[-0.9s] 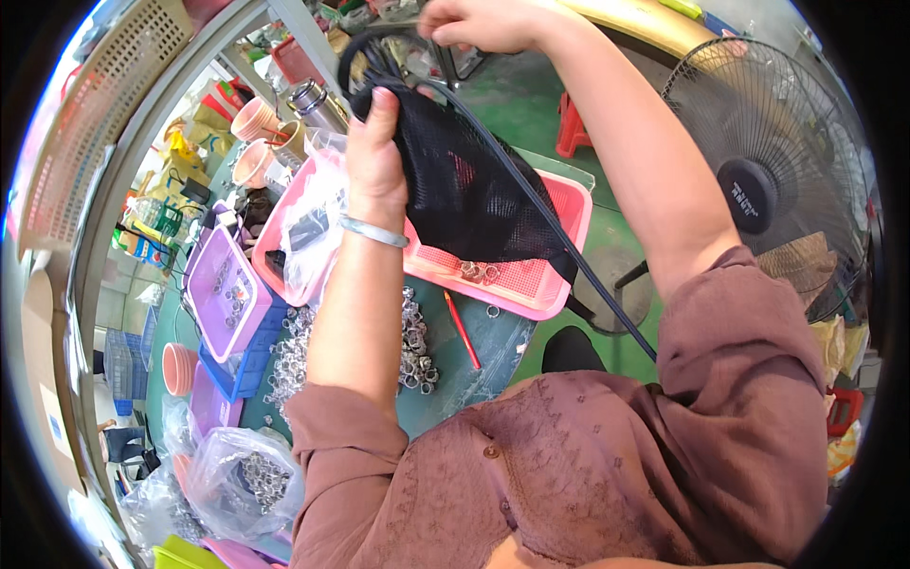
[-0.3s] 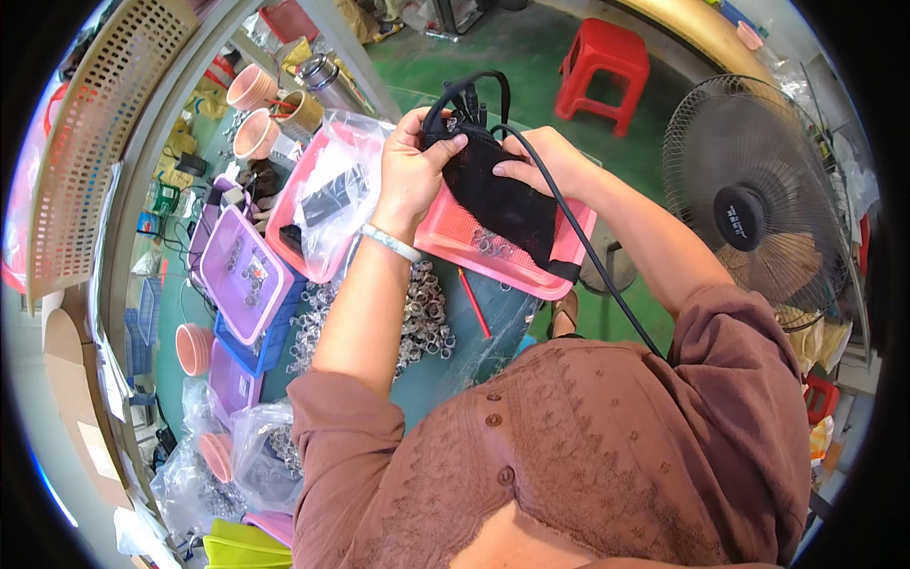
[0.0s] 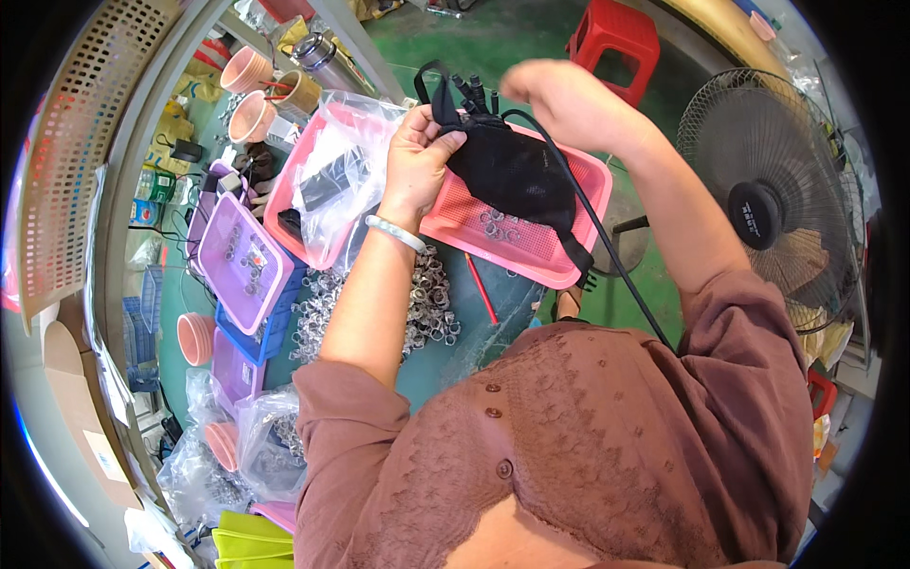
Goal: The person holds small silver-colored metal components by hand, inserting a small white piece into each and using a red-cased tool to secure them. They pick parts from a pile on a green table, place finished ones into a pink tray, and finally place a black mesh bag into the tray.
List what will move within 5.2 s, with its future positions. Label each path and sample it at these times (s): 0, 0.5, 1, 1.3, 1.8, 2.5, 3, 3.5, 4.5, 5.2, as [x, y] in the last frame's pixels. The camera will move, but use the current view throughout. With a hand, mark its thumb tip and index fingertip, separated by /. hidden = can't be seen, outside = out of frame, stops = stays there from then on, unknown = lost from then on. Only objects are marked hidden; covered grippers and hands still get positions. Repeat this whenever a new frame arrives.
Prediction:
black mesh bag: [512, 174] [526, 169] [503, 172] [520, 183] [514, 173] [515, 168] [548, 180] [485, 159] [517, 172] [521, 168]
left hand: [466, 136]/[456, 111] [486, 136]/[488, 118] [473, 142]/[466, 100] [473, 146]/[462, 95] [458, 117]/[463, 110] [428, 74]/[429, 69] [489, 135]/[478, 122] [538, 136]/[536, 132] [463, 143]/[470, 125] [443, 156]/[446, 139]
right hand: [525, 123]/[510, 112] [582, 114]/[579, 108] [494, 140]/[491, 133] [475, 143]/[464, 130] [516, 125]/[514, 123] [505, 117]/[506, 120] [523, 105]/[512, 103] [549, 106]/[536, 99] [497, 118]/[499, 111] [509, 118]/[509, 110]

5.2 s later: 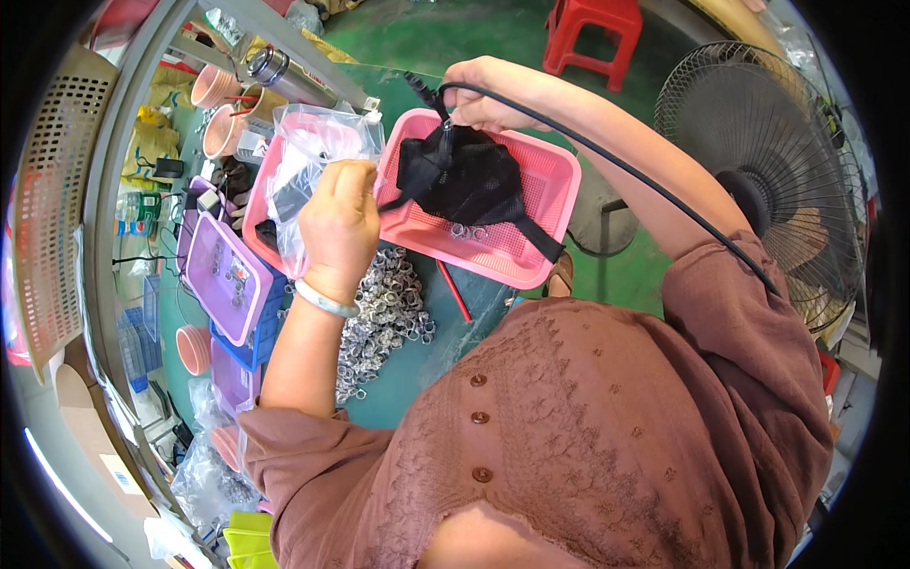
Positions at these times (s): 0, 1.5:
black mesh bag: [466, 176] [439, 209]
left hand: [380, 177]/[380, 160] [356, 229]/[366, 204]
right hand: [452, 122]/[452, 114] [465, 199]/[447, 185]

